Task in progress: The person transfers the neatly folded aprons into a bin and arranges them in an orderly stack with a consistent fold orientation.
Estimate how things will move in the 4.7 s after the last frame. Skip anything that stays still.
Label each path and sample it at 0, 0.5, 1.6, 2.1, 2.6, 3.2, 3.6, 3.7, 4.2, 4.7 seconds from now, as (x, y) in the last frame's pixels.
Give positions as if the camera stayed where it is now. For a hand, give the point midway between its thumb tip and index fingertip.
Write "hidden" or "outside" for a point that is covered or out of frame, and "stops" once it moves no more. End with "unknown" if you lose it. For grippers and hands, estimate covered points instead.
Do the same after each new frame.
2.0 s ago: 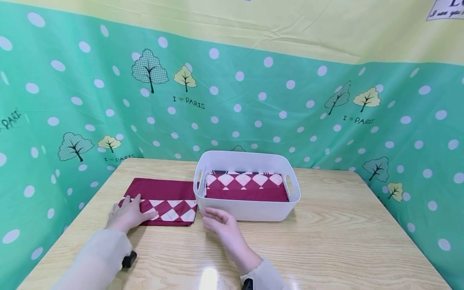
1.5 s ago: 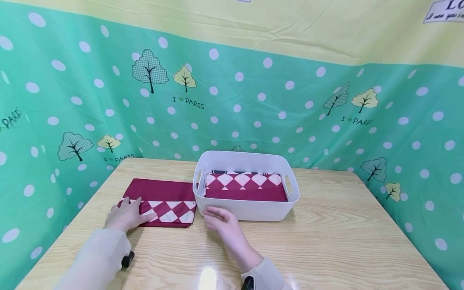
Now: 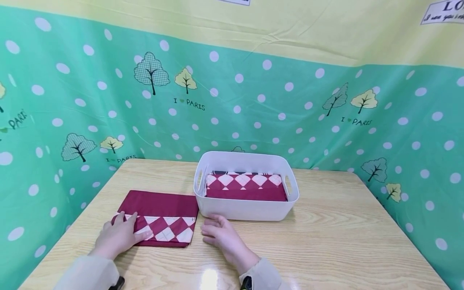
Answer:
folded burgundy apron with diamond pattern: (155, 217) (155, 221) (155, 220) (152, 222) (150, 225) (145, 223) (140, 220) (137, 219) (131, 215) (126, 211)
left hand: (138, 226) (137, 230) (123, 213) unknown
right hand: (201, 224) (199, 226) (195, 222) (192, 223) (187, 228) (181, 227) (177, 226) (176, 226) (172, 225) (172, 224)

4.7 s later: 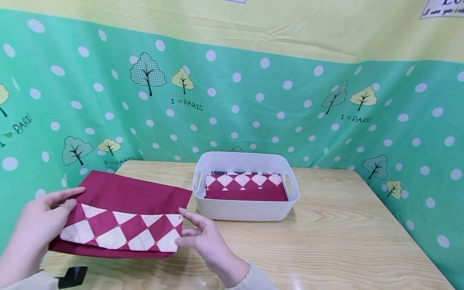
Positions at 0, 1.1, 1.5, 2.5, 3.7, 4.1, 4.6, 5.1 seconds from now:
folded burgundy apron with diamond pattern: (124, 214) (154, 203) (163, 199) (188, 195) (218, 188) (227, 187) (229, 186) (234, 179)
left hand: (68, 191) (108, 185) (116, 185) (138, 185) (170, 175) (179, 175) (183, 173) (190, 167)
right hand: (171, 226) (202, 198) (211, 193) (234, 187) (259, 182) (266, 183) (269, 184) (274, 176)

